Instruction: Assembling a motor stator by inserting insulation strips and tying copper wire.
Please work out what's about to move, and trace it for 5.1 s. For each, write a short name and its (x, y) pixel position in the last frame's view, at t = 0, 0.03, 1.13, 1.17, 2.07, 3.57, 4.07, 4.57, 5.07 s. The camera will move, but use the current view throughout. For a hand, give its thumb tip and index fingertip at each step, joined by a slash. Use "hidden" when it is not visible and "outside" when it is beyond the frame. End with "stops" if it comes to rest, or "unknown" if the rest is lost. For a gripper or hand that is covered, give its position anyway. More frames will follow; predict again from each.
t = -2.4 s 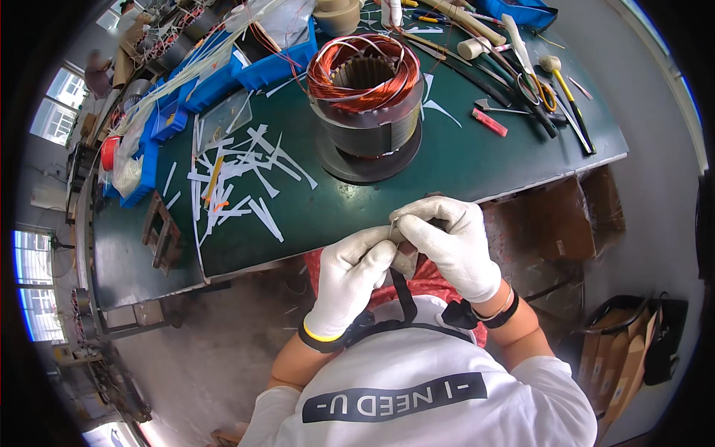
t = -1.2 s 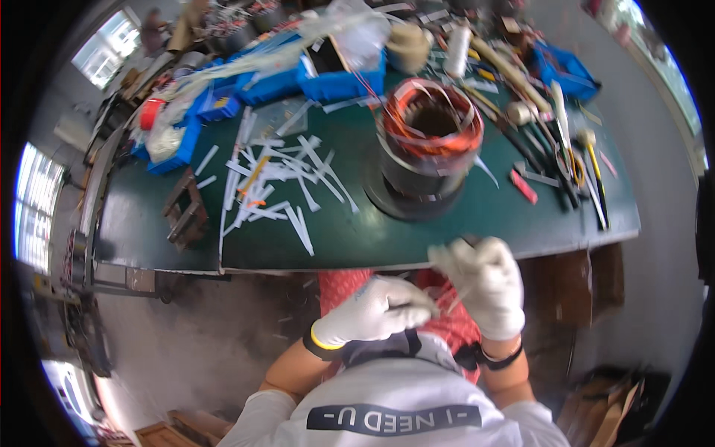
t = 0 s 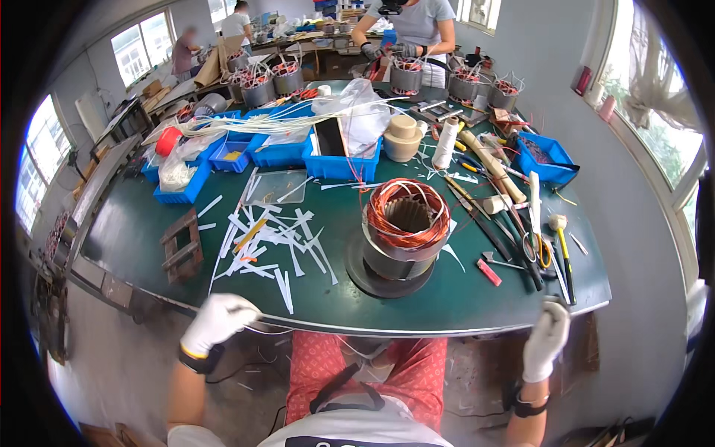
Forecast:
white lacing string: (324, 334) (325, 333) (375, 367) (379, 369) (397, 364) (371, 339) (375, 351) (371, 345) (381, 351)
left hand: (262, 319)/(263, 318) (246, 309)/(247, 307) (361, 346)/(368, 344) (369, 351)/(376, 346) (392, 364)/(387, 358) (372, 347)/(361, 343) (368, 360)/(356, 348) (349, 337)/(342, 325) (370, 345)/(367, 351)
right hand: (541, 318)/(540, 310) (559, 315)/(558, 306) (425, 356)/(429, 344) (414, 361)/(419, 342) (381, 377)/(388, 348) (387, 342)/(381, 338) (394, 357)/(390, 351) (394, 362)/(391, 357) (392, 343)/(390, 343)

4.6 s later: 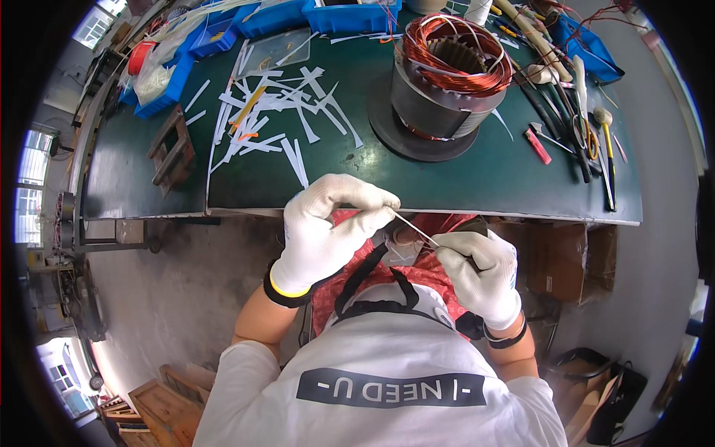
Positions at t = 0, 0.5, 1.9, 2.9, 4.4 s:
red lighter: (537, 146) (537, 146) (442, 232) hidden (513, 153)
left hand: (384, 218)/(375, 201) (413, 228)/(406, 236) (403, 209)/(402, 226) (412, 198)/(405, 208) (411, 216)/(413, 232)
right hand: (443, 250)/(439, 244) (433, 223)/(429, 221) (432, 233)/(431, 240) (435, 213)/(425, 229) (488, 158)/(504, 145)

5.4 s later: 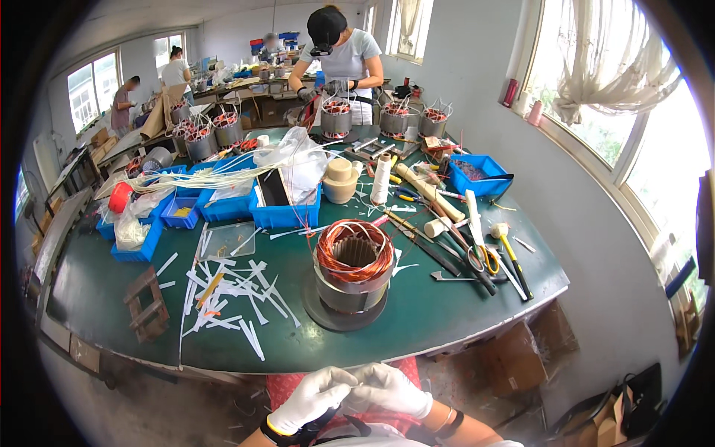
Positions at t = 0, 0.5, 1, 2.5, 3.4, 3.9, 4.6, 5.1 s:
white lacing string: (353, 388) (347, 393) (353, 402) (353, 408) hidden hidden hidden hidden
thin metal lacing needle: hidden hidden hidden hidden (414, 312) (389, 297) (388, 307) (435, 293)
left hand: (344, 387)/(351, 389) (341, 388)/(341, 378) (350, 396)/(354, 394) (348, 393)/(349, 397) (360, 303)/(358, 262) (331, 300)/(337, 259) (358, 308)/(363, 269) (335, 229)/(326, 221)
right hand: (355, 386)/(352, 379) (356, 390)/(358, 385) (357, 401)/(355, 392) (355, 388)/(352, 387) (424, 328)/(417, 312) (398, 304)/(395, 294) (402, 314)/(396, 309) (439, 303)/(436, 295)

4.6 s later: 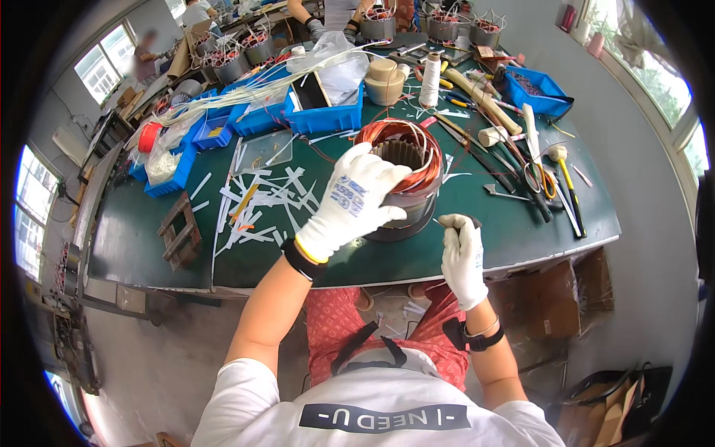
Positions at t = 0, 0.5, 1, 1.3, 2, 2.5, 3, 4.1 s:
thin metal lacing needle: (436, 219) (487, 211) (483, 213) (483, 214) (487, 216) (480, 214) (473, 211) hidden
left hand: (402, 217)/(410, 171) (378, 126)/(369, 119) (376, 124)/(372, 120) (383, 124)/(376, 118) (414, 185)/(398, 152) (446, 172)/(418, 165) (412, 187)/(395, 156) (373, 217)/(390, 175)
right hand: (451, 229)/(445, 222) (492, 222)/(489, 213) (490, 226)/(488, 217) (489, 225)/(488, 217) (492, 227)/(490, 218) (496, 226)/(495, 218) (482, 223)/(484, 216) (408, 214)/(404, 202)

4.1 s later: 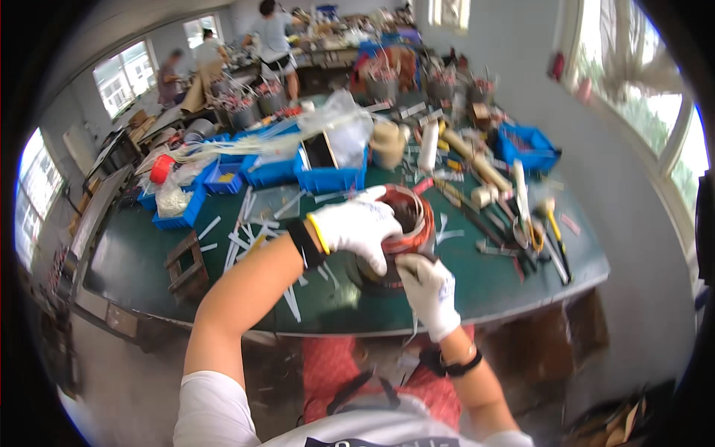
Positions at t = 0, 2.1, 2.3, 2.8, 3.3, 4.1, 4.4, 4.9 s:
white lacing string: (414, 326) (394, 299) (388, 301) (361, 296) (368, 311) (414, 304) (433, 293) (429, 297)
left hand: (378, 271)/(393, 233) (382, 303)/(399, 296) (384, 308)/(398, 308) (365, 308)/(376, 311) (394, 227)/(394, 224) (400, 296)/(413, 277) (342, 318)/(354, 306) (358, 317)/(362, 306)
right hand: (409, 268)/(406, 258) (388, 370)/(385, 360) (442, 358)/(449, 352) (429, 309)/(419, 287) (403, 274)/(401, 262) (425, 294)/(418, 267) (462, 398)/(466, 389) (467, 370)/(460, 367)

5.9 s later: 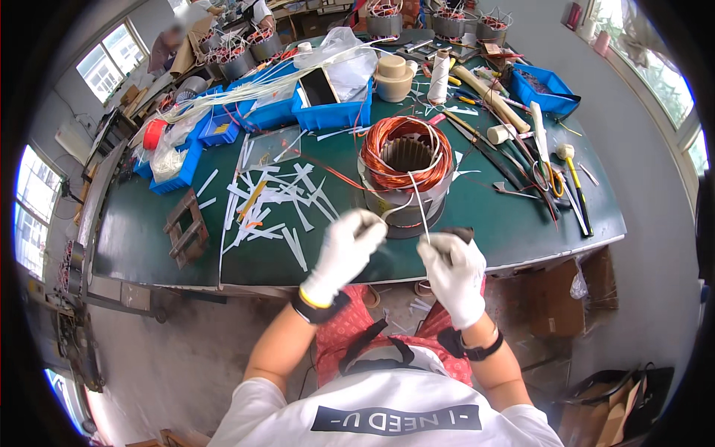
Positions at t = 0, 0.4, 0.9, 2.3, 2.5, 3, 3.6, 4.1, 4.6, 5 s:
white lacing string: (422, 212) (437, 197) (414, 230) (423, 275) (419, 273) (413, 213) (422, 236) (435, 224) (413, 228) (464, 210)
left hand: (378, 222)/(379, 223) (411, 222)/(419, 229) (407, 221)/(411, 236) (406, 219)/(415, 206) (412, 215)/(408, 204) (402, 219)/(412, 217) (405, 197)/(409, 185) (406, 196)/(417, 194) (411, 210)/(413, 178) (395, 201)/(397, 175)
right hand: (419, 245)/(425, 241) (455, 233)/(453, 233) (424, 215)/(413, 217) (426, 211)/(411, 194) (427, 216)/(415, 200) (425, 224)/(424, 219) (432, 274)/(419, 266) (437, 245)/(427, 239) (397, 263)/(388, 263) (488, 247)/(483, 238)

